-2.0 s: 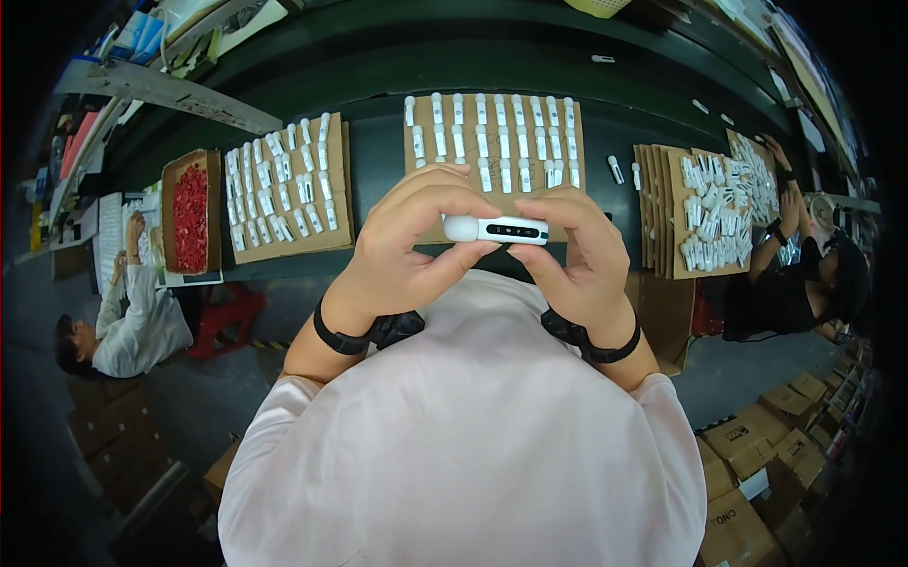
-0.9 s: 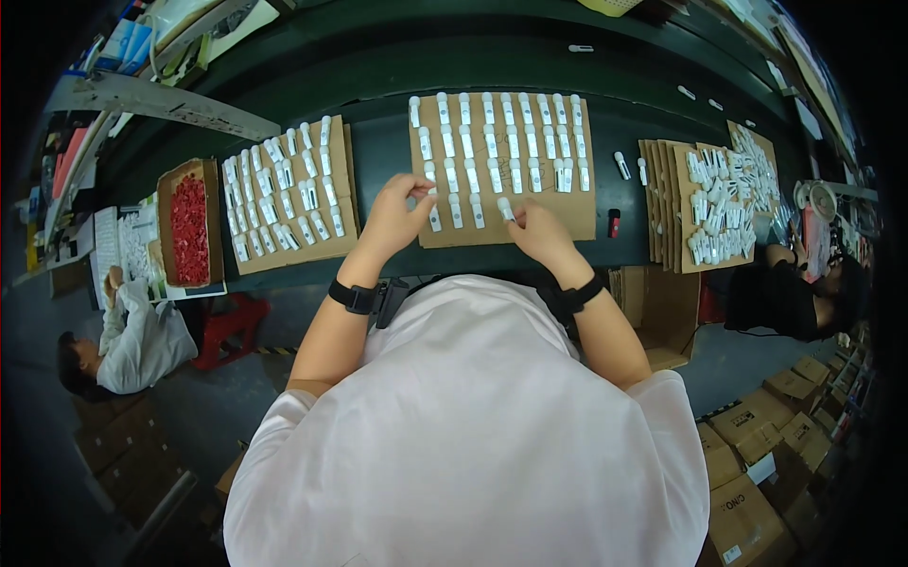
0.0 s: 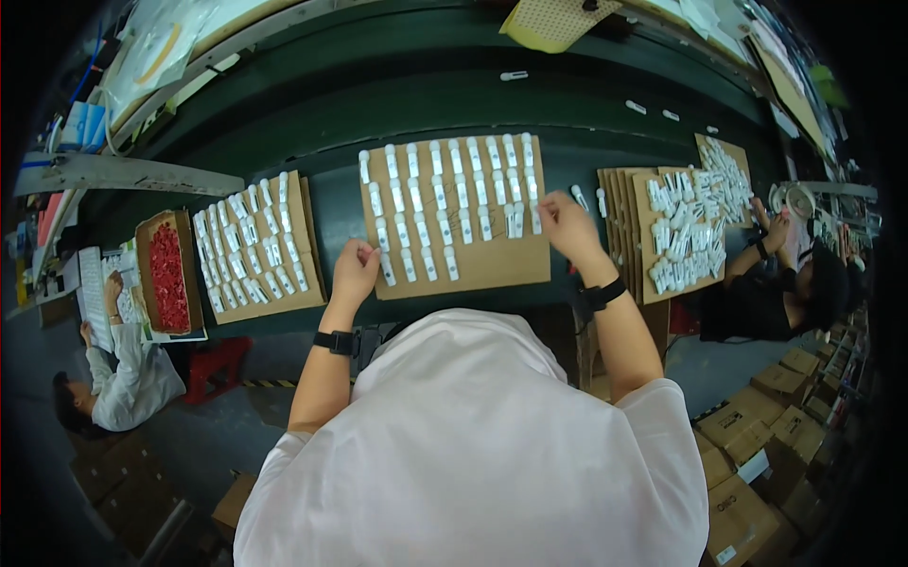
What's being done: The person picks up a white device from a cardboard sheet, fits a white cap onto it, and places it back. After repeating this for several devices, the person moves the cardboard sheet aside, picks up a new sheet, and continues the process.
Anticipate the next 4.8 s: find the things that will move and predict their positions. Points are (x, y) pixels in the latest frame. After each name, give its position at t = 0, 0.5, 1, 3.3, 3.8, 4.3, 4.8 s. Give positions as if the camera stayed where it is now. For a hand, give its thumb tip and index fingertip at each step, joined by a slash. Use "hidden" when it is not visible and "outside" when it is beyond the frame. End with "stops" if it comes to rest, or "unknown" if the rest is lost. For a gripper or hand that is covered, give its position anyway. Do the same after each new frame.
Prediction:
white wand device: (514, 75) (514, 75) hidden (471, 262) stops
white wand device: (636, 106) (636, 106) (636, 106) (636, 106) (636, 106) (636, 106) (533, 93)
left hand: (377, 252)/(369, 255) (380, 274)/(371, 270) (403, 260)/(395, 252) (425, 254)/(421, 237) (413, 259)/(409, 247) (428, 240)/(423, 231) (409, 258)/(404, 250)
right hand: (537, 209)/(543, 207) (518, 96)/(520, 87) (497, 85)/(494, 75) (475, 272)/(486, 267) (472, 266)/(485, 264) (559, 149)/(563, 144) (530, 106)/(533, 95)

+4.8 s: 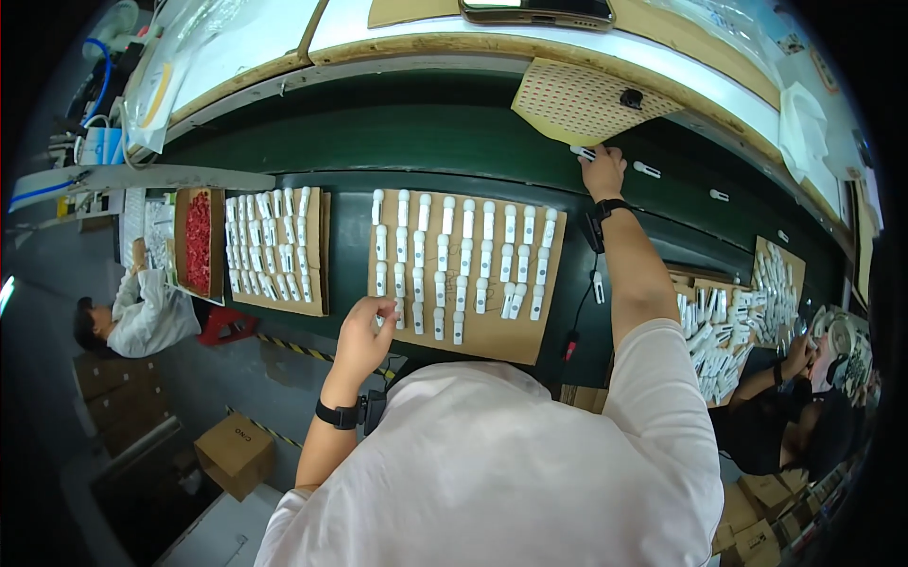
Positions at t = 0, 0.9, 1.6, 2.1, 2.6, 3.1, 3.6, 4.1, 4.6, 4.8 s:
white wand device: (583, 152) (445, 425) (399, 447) (469, 345) (481, 326) (477, 332) stops
white wand device: (647, 170) (647, 170) (647, 170) (647, 170) (647, 170) (647, 170) (546, 143) (536, 224) (424, 436) (402, 458)
left hand: (393, 315)/(390, 306) (445, 351)/(453, 336) (425, 374)/(429, 361) (416, 328)/(420, 309) (415, 317)/(418, 302) (435, 304)/(435, 291) (409, 313)/(408, 304) (449, 296)/(448, 278) (452, 373)/(459, 352) (438, 384)/(445, 371)
right hand: (583, 159)/(590, 148) (485, 357)/(487, 346) (449, 385)/(452, 376) (480, 338)/(492, 334) (482, 324)/(497, 322) (582, 239)/(591, 231) (559, 151)/(563, 136) (559, 228)/(555, 210) (485, 371)/(486, 347) (464, 390)/(468, 366)

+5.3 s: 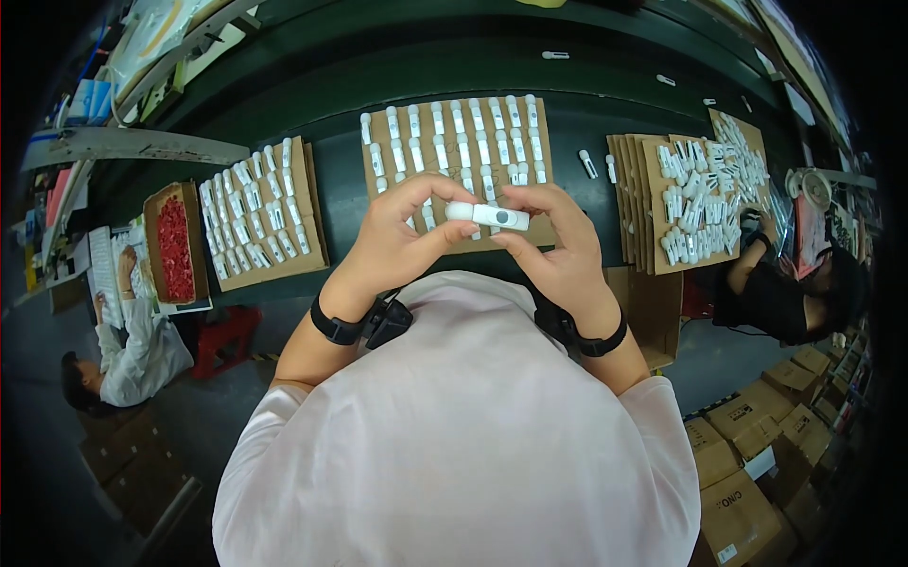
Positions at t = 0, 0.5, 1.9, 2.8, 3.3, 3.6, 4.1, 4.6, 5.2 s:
white wand device: (487, 214) (517, 207) (513, 217) stops
white wand device: (555, 55) (555, 55) (555, 55) (541, 86) (538, 183) (513, 217) (499, 211) (532, 215) (528, 216)
left hand: (469, 233)/(468, 203) (462, 208)/(459, 190) (431, 205)/(426, 197) (462, 174)/(458, 160) (500, 204)/(498, 178) (481, 233)/(480, 209) (463, 230)/(464, 199) (439, 227)/(435, 208) (452, 206)/(447, 191)
right hand: (504, 235)/(504, 197) (518, 223)/(526, 215) (520, 71)/(519, 56) (538, 99)/(532, 86) (530, 207)/(531, 179) (514, 235)/(516, 204) (513, 223)/(516, 204) (528, 225)/(541, 224) (555, 186)/(564, 179)

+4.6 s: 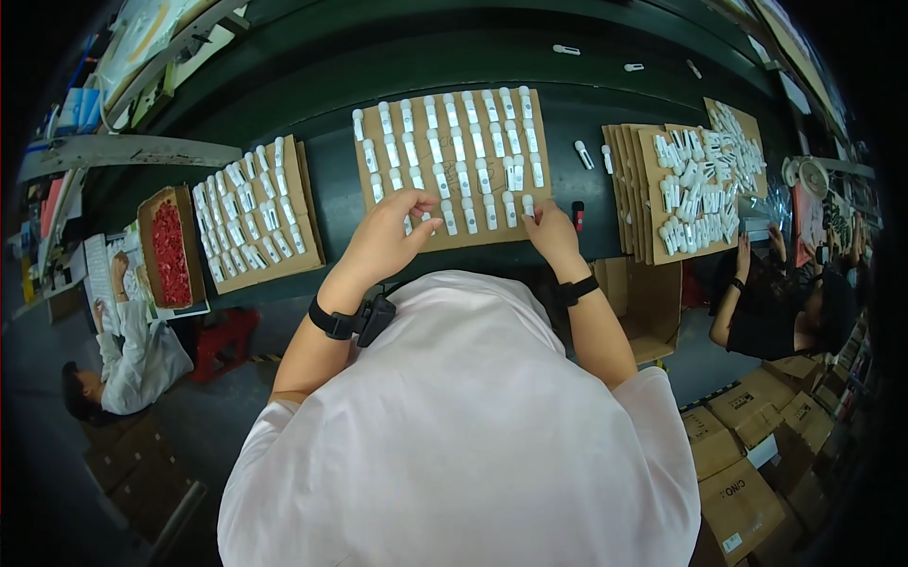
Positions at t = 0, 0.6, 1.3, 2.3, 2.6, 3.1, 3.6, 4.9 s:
white wand device: (566, 50) (566, 50) (537, 40) (581, 91) (535, 149) (524, 183) (542, 206) (540, 205)
left hand: (435, 222)/(431, 203) (448, 201)/(442, 185) (439, 197)/(428, 188) (503, 173)/(504, 156) (485, 204)/(485, 183) (445, 199)/(446, 181) (368, 214)/(365, 210) (351, 218)/(366, 222)
right hand: (525, 218)/(538, 216) (551, 178)/(560, 170) (531, 64)/(535, 51) (535, 178)/(535, 151) (515, 200)/(517, 173) (529, 204)/(532, 191) (537, 219)/(548, 217) (585, 239)/(588, 232)

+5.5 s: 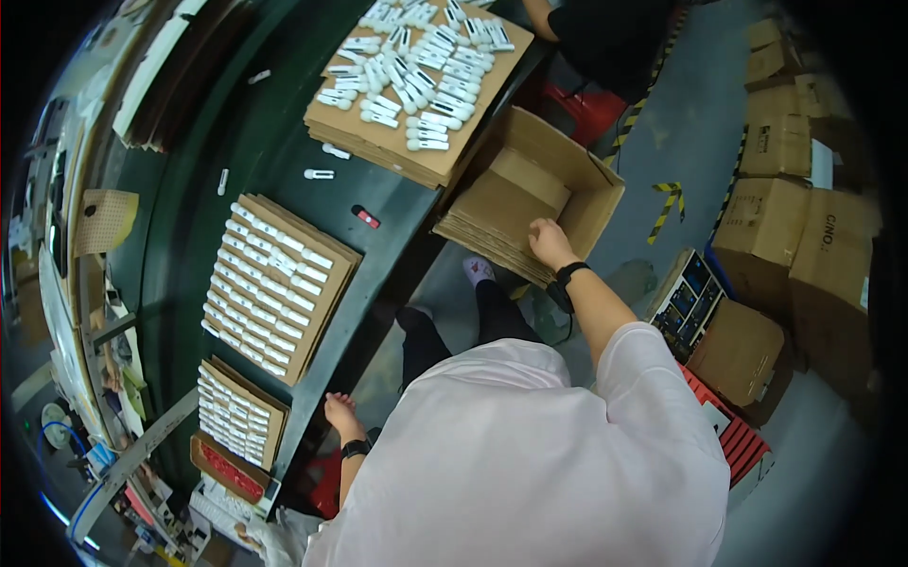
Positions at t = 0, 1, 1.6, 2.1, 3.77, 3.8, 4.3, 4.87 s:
plain cardboard sheet: (497, 215) (551, 214) (368, 324) (279, 315) (265, 289) (264, 288) (259, 300) (224, 388)
left hand: (323, 394)/(338, 394) (376, 317)/(387, 318) (342, 358)/(335, 344) (272, 352)/(264, 353) (253, 322)/(266, 319) (254, 320)/(267, 318) (249, 330)/(261, 324) (227, 408)/(233, 395)
right hand: (530, 236)/(533, 227) (615, 207)/(615, 195) (462, 233)/(462, 221) (334, 238)/(340, 216) (312, 218)/(325, 210) (312, 218)/(324, 211) (308, 226)/(317, 210) (251, 322)/(252, 294)

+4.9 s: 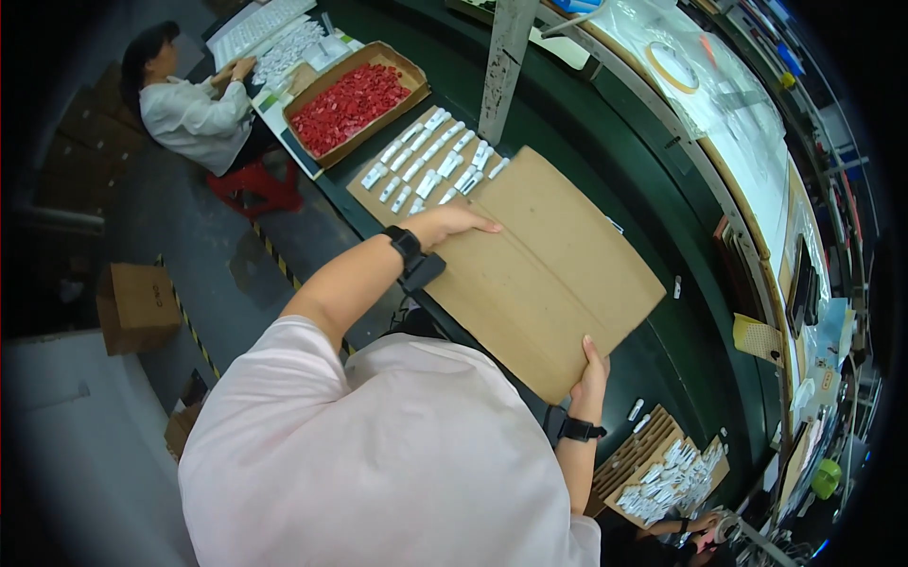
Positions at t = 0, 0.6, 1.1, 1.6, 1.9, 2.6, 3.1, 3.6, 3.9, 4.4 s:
white wand device: (616, 224) (616, 224) (616, 224) (616, 224) (616, 224) (566, 178) (582, 228) (594, 273) (564, 342) (560, 338)
white wand device: (677, 286) (677, 286) (677, 286) (677, 286) (677, 286) (677, 286) (641, 299) (595, 315) (568, 378) (556, 390)
plain cardboard sheet: (542, 272) (438, 182) (449, 182) (463, 187) (464, 179) stops
stack of cardboard sheets with rows of devices: hidden (513, 222) (510, 223) (506, 216) (494, 219) stops
left hand: (500, 229)/(495, 222) (376, 138)/(379, 135) (397, 136)/(398, 134) (403, 124)/(404, 93) (511, 195)/(527, 163) (579, 212)/(586, 185) (538, 198)/(540, 183) (602, 278)/(596, 275) (579, 344)/(570, 344) (566, 344)/(563, 344)
right hand: (584, 338)/(594, 329) (470, 224)/(492, 241) (474, 225)/(499, 244) (492, 226)/(528, 240) (564, 291)/(592, 294) (640, 305)/(656, 296) (622, 307)/(631, 297) (613, 324)/(621, 318) (581, 384)/(590, 380) (570, 395)/(568, 396)

